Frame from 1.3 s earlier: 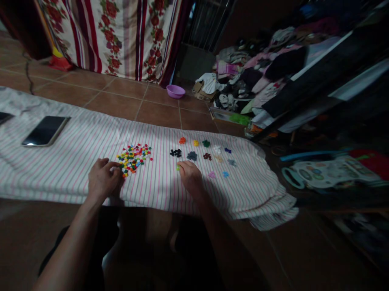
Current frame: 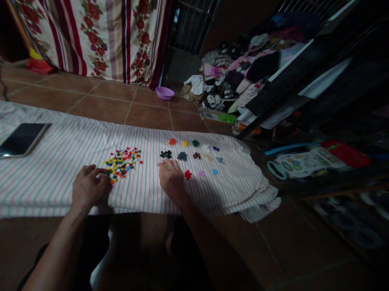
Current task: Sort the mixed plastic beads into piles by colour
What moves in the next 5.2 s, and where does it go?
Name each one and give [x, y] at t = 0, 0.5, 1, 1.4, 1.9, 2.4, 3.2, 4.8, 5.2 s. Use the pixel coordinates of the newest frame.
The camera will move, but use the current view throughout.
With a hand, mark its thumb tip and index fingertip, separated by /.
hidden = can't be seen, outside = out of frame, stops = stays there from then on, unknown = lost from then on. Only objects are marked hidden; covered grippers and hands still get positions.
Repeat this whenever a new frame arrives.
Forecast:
orange bead: hidden hidden hidden hidden [122, 176] [127, 181] [152, 174] [182, 162] [180, 158]
left hand: [104, 173]/[105, 172] [104, 174]/[106, 173] [104, 175]/[106, 174] [102, 173]/[105, 175] [91, 171]/[94, 170] [88, 173]/[86, 168] [90, 175]/[89, 170] unknown
right hand: [161, 170]/[157, 167] [140, 177]/[135, 177] [120, 178]/[118, 178] [120, 178]/[120, 178] [126, 181]/[122, 179] [131, 186]/[127, 185] [157, 178]/[151, 176] [184, 167]/[179, 160] [182, 163]/[177, 157]

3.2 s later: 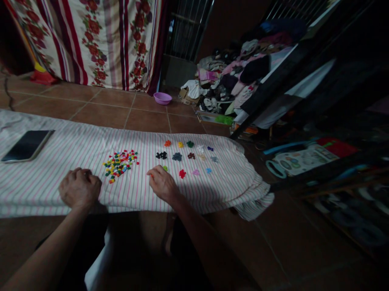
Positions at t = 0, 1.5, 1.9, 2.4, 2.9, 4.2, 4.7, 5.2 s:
orange bead: [148, 174] [176, 162] [174, 157] [171, 150] [171, 144] [170, 141] [168, 142] hidden
right hand: [152, 177]/[147, 176] [178, 166]/[173, 160] [176, 163]/[171, 157] [171, 155]/[168, 149] [172, 147]/[169, 142] [173, 143]/[168, 139] [172, 142]/[167, 139] [158, 148]/[153, 145]

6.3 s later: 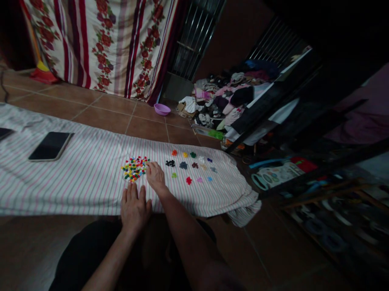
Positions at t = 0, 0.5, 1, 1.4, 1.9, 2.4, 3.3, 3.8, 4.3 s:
yellow bead: hidden hidden [148, 161] [153, 162] [152, 162] [159, 160] [189, 155] [189, 155] [185, 153]
right hand: [149, 168]/[145, 164] [150, 167]/[147, 162] [149, 163]/[148, 163] [154, 161]/[153, 161] [151, 163]/[150, 162] [159, 161]/[159, 160] [191, 156]/[188, 153] [191, 157]/[187, 154] [186, 153]/[183, 149]

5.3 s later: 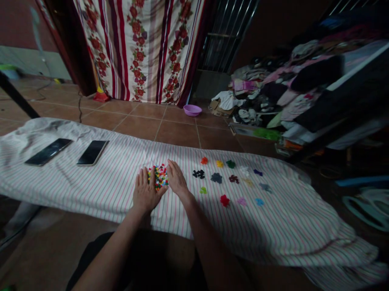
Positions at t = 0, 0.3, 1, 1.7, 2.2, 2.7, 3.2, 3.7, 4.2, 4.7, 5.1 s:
pile of mixed coloured beads: [159, 175] [161, 173] [167, 182] stops
left hand: [166, 186]/[153, 169] [164, 177]/[160, 164] [160, 179]/[166, 166] [160, 180]/[163, 174] [159, 179]/[164, 170] [158, 178]/[161, 176] [158, 178]/[161, 177] [156, 177]/[160, 178] [159, 180]/[162, 178] [158, 179]/[161, 178] [157, 178]/[163, 177]
right hand: [169, 167]/[167, 161] [165, 165]/[162, 159] [171, 179]/[164, 169] [173, 181]/[168, 175] [172, 179]/[166, 177] [170, 179]/[165, 178] [171, 179]/[166, 178] [167, 179]/[163, 178] [169, 178]/[165, 178] [168, 176]/[166, 178] [169, 172]/[170, 173]

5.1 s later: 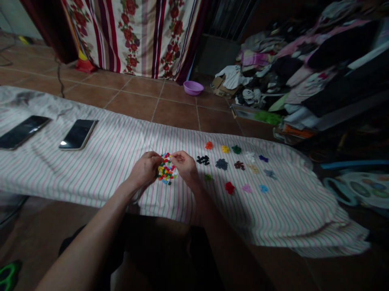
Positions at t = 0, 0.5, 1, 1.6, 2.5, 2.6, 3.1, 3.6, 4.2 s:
yellow bead: [171, 157] [173, 158] [174, 161] [206, 162] [259, 174] [254, 169] [231, 154] [228, 147] [228, 148]
right hand: [171, 158]/[172, 158] [174, 160]/[174, 159] [176, 164]/[173, 161] [205, 166]/[204, 163] [260, 172]/[259, 171] [253, 169]/[253, 168] [233, 156]/[231, 151] [229, 149]/[223, 145] [231, 152]/[226, 146]

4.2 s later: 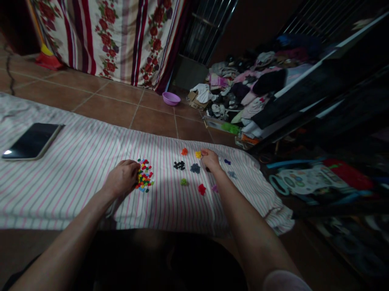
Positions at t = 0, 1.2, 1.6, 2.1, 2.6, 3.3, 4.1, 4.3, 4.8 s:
white bead: hidden [151, 179] [150, 180] [155, 176] [168, 171] [203, 169] [231, 170] [228, 165] [221, 162]
right hand: [203, 157]/[198, 152] [159, 181]/[150, 179] [157, 180]/[150, 178] [156, 179]/[155, 176] [169, 175]/[167, 171] [203, 171]/[201, 167] [230, 169]/[231, 169] [226, 165]/[228, 164] [222, 162]/[222, 160]

